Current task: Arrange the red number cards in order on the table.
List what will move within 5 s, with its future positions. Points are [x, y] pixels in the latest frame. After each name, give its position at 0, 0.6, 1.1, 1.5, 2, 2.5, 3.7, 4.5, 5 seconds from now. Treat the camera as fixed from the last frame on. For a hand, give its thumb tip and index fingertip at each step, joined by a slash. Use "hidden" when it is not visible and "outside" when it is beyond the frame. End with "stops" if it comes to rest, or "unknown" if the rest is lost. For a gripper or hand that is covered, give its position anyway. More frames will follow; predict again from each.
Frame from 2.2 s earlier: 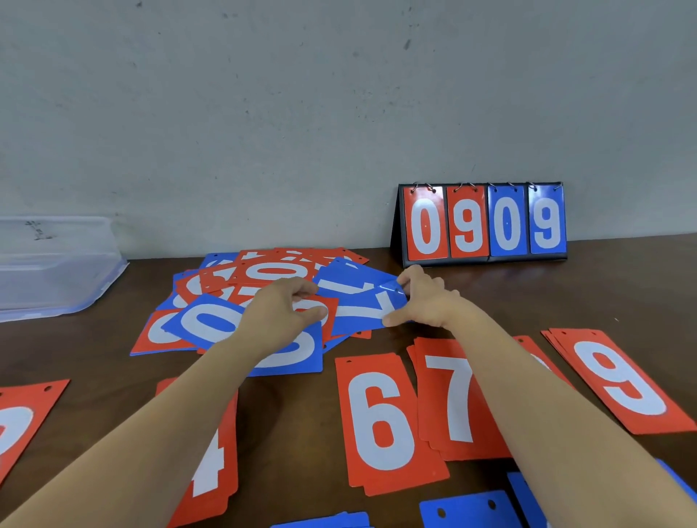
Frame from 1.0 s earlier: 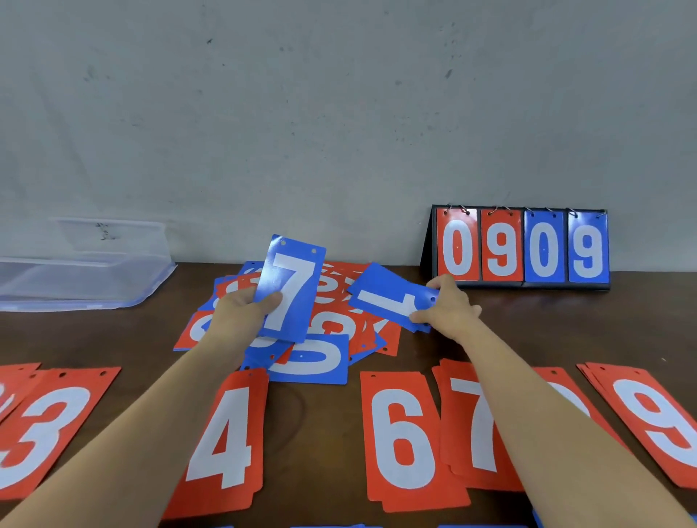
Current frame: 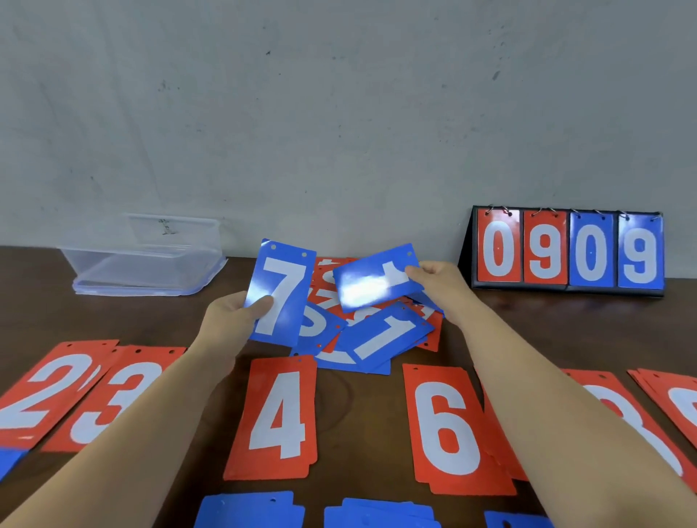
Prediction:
blue number 7 card: [279, 293] [308, 290] [281, 292] [281, 290] [305, 283] [307, 286] [369, 293] outside outside
blue number 1 card: [377, 278] [335, 315] [313, 302] [316, 303] [331, 302] [366, 286] [208, 314] [172, 377] [206, 430]
blue number 1 card: [383, 335] [383, 335] [379, 335] [396, 279] [359, 311] [409, 301] [246, 312] [209, 388] [211, 450]
left hand: [274, 293]/[273, 298] [309, 304]/[312, 301] [292, 295]/[283, 294] [291, 291]/[281, 277] [314, 296]/[296, 286] [300, 285]/[309, 283] [235, 308]/[235, 307] [192, 382]/[201, 369] [199, 426]/[194, 425]
right hand: [404, 270]/[405, 285] [353, 278]/[367, 281] [386, 335]/[423, 314] [427, 262]/[428, 259] [374, 268]/[384, 276] [415, 258]/[430, 266] [383, 285]/[384, 285] [530, 513]/[533, 486] outside

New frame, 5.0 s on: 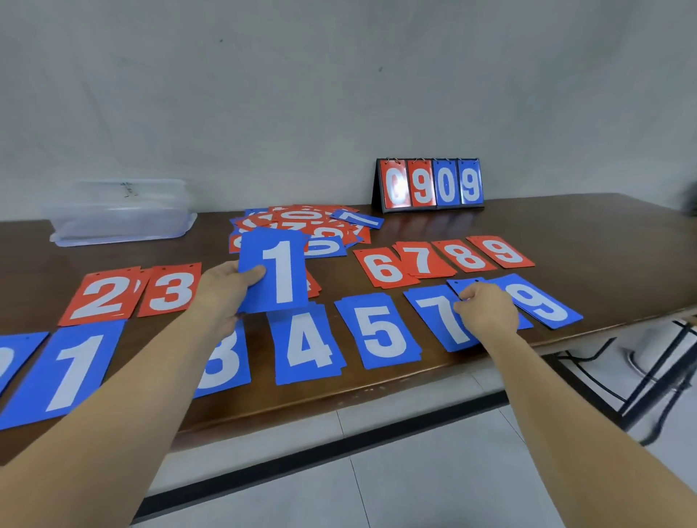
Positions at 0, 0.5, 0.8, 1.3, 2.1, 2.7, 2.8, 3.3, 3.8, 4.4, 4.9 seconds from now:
blue number 1 card: [267, 267] [236, 265] [156, 258] [90, 273] [44, 331] [79, 368] [80, 369] [63, 373] [63, 373] hidden hidden
blue number 1 card: [276, 271] [245, 266] [168, 259] [103, 276] [65, 332] [94, 366] [95, 366] [71, 366] stops
blue number 0 card: [279, 239] [279, 239] [279, 239] [279, 239] [279, 239] [279, 239] [279, 239] [279, 239] [279, 239] [274, 239] [278, 218]
left hand: [264, 262]/[259, 266] [229, 257]/[223, 261] [140, 253]/[144, 258] [76, 270]/[76, 277] [14, 324]/[24, 321] [47, 354]/[18, 338] [50, 354]/[25, 335] [172, 294]/[156, 269] [275, 247]/[262, 226] [237, 242]/[222, 224] [266, 222]/[252, 190]
right hand: [464, 304]/[465, 301] [452, 284]/[442, 282] [364, 259]/[356, 259] [270, 237]/[265, 236] [209, 245]/[205, 244] [244, 259]/[241, 250] [248, 259]/[246, 250] [301, 254]/[299, 242] [356, 234]/[357, 229] [283, 248]/[307, 234] [298, 203]/[295, 195]

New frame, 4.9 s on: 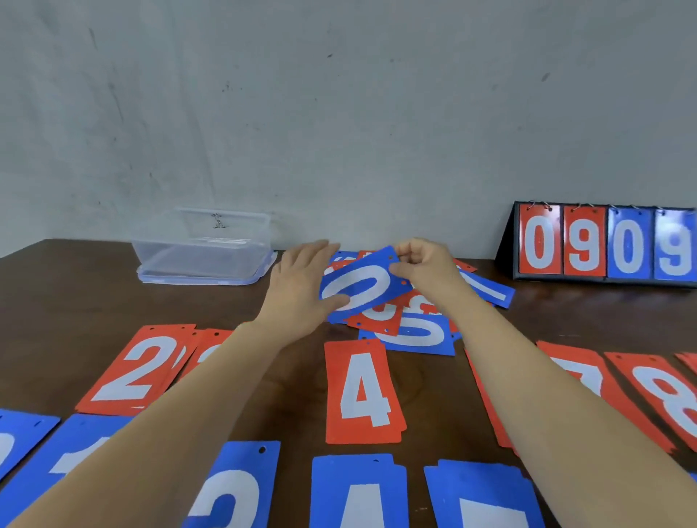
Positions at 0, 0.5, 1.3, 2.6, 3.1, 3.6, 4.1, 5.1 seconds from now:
blue number 7 card: [485, 288] [485, 288] [485, 288] [469, 279] [481, 286] [542, 285] outside outside
blue number 0 card: [362, 285] [329, 267] [343, 268] [332, 275] [354, 277] [378, 303] [412, 382] [455, 418]
blue number 0 card: [412, 333] [408, 336] [488, 308] [336, 280] [359, 283] [384, 314] [419, 400] [463, 436]
left hand: [344, 293]/[333, 246] [323, 269]/[319, 268] [339, 267]/[332, 270] [336, 281]/[335, 280] [355, 282]/[357, 283] [380, 314]/[376, 306] [411, 403]/[410, 387] [467, 451]/[451, 423]
right hand: [392, 269]/[388, 259] [418, 339]/[435, 310] [520, 272]/[532, 290] [471, 283]/[500, 275] [502, 278]/[510, 279] [564, 286]/[572, 288] outside outside

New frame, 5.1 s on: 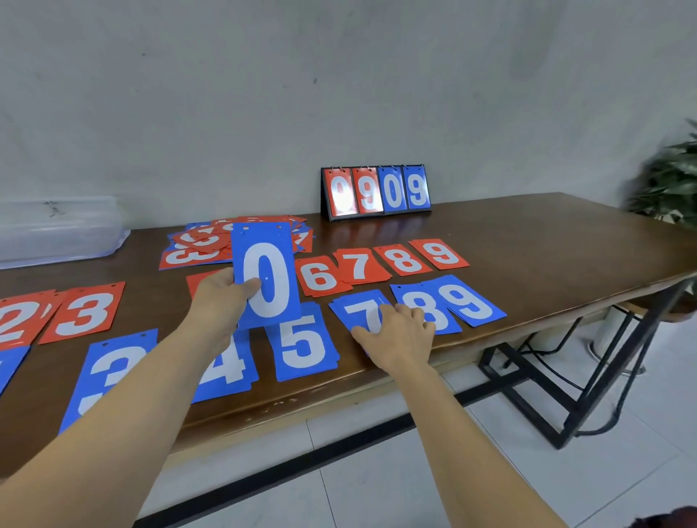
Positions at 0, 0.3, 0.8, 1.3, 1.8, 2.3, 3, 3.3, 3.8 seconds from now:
blue number 0 card: [266, 274] [298, 277] [286, 277] [134, 306] outside outside outside stops
blue number 0 card: [267, 277] [299, 280] [287, 280] [133, 308] outside outside outside stops
left hand: [263, 275]/[258, 271] [297, 277]/[289, 275] [283, 275]/[277, 273] [105, 307]/[111, 307] outside outside [76, 325]/[83, 294] [269, 315]/[271, 291] [413, 326]/[397, 296]
right hand: [356, 323]/[383, 305] [363, 321]/[386, 307] [356, 279]/[366, 278] [160, 301]/[158, 305] [63, 300]/[50, 314] [73, 308]/[70, 316] [189, 311]/[181, 313] [335, 304]/[333, 295] [460, 301]/[454, 289]

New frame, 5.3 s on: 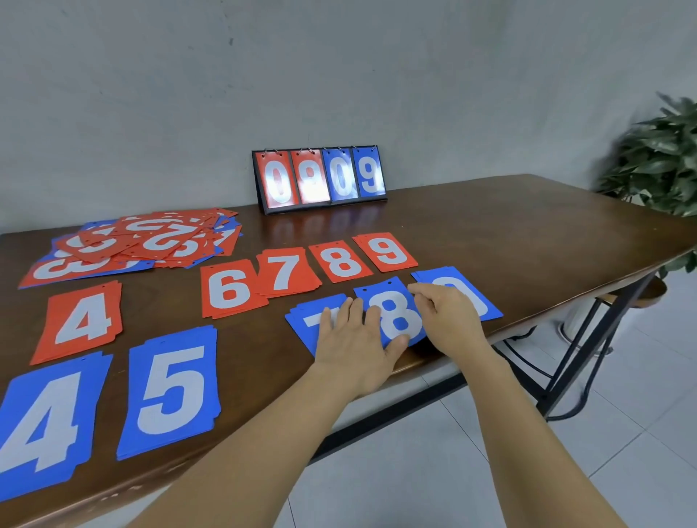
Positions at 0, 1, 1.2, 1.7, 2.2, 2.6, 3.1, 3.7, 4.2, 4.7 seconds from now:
blue number 7 card: [332, 332] [353, 329] [348, 328] [348, 328] [348, 328] [348, 328] [348, 328] hidden hidden hidden
blue number 8 card: [395, 314] [400, 311] [411, 309] [411, 309] [411, 309] [411, 309] [411, 309] hidden hidden hidden
stack of blue number 7 cards: [332, 334] [353, 331] [348, 331] [348, 331] [348, 331] [348, 331] [348, 331] hidden hidden hidden
stack of blue number 5 cards: [171, 389] [171, 389] [171, 389] [186, 381] [228, 375] [246, 367] [259, 367] [259, 367] hidden hidden
red number 2 card: [167, 238] [167, 238] [167, 238] [167, 238] [167, 238] [167, 238] [167, 238] [166, 237] [180, 233] [59, 201]
left hand: [403, 332]/[376, 306] [362, 329]/[346, 296] [318, 314]/[304, 275] [135, 404]/[139, 335] [165, 422]/[164, 336] [73, 402]/[78, 330] [15, 305]/[25, 290] [62, 265]/[61, 250] [84, 258]/[69, 230] [46, 212]/[57, 211]
right hand: [420, 295]/[411, 286] [407, 308]/[392, 293] [359, 301]/[350, 286] [177, 376]/[198, 323] [202, 375]/[197, 327] [163, 350]/[156, 315] [121, 286]/[128, 284] [155, 238]/[184, 214] [192, 201]/[196, 199] [104, 227]/[103, 224]

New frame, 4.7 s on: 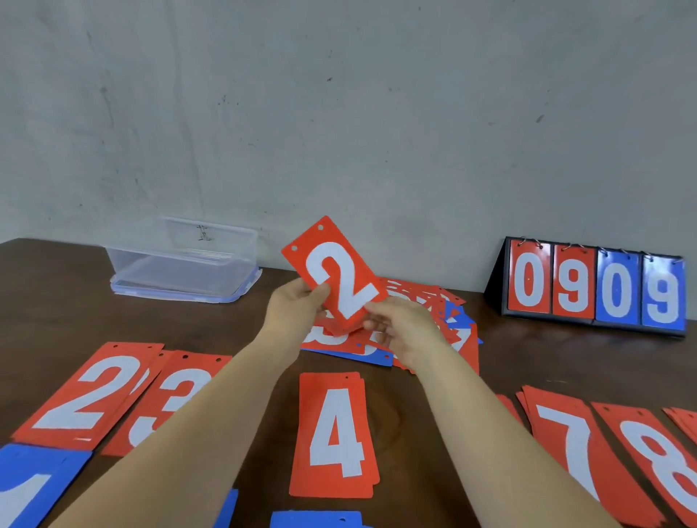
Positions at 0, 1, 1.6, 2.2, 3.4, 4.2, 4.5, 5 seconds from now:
red number 2 card: [334, 272] [307, 306] [313, 308] [355, 301] [99, 356] [92, 377] [105, 386] [102, 390]
red number 0 card: [381, 305] [382, 320] [395, 274] [321, 295] outside outside outside outside
left hand: [326, 285]/[331, 283] [298, 303]/[297, 306] [296, 309]/[283, 295] [308, 297]/[315, 304] outside outside/[22, 341] outside/[15, 342] [81, 343]/[102, 310]
right hand: [365, 311]/[367, 309] [384, 323]/[405, 302] [408, 285]/[406, 291] [367, 292]/[368, 291] [139, 329]/[145, 326] [129, 355]/[139, 347] [144, 361]/[160, 347] [190, 345]/[212, 325]

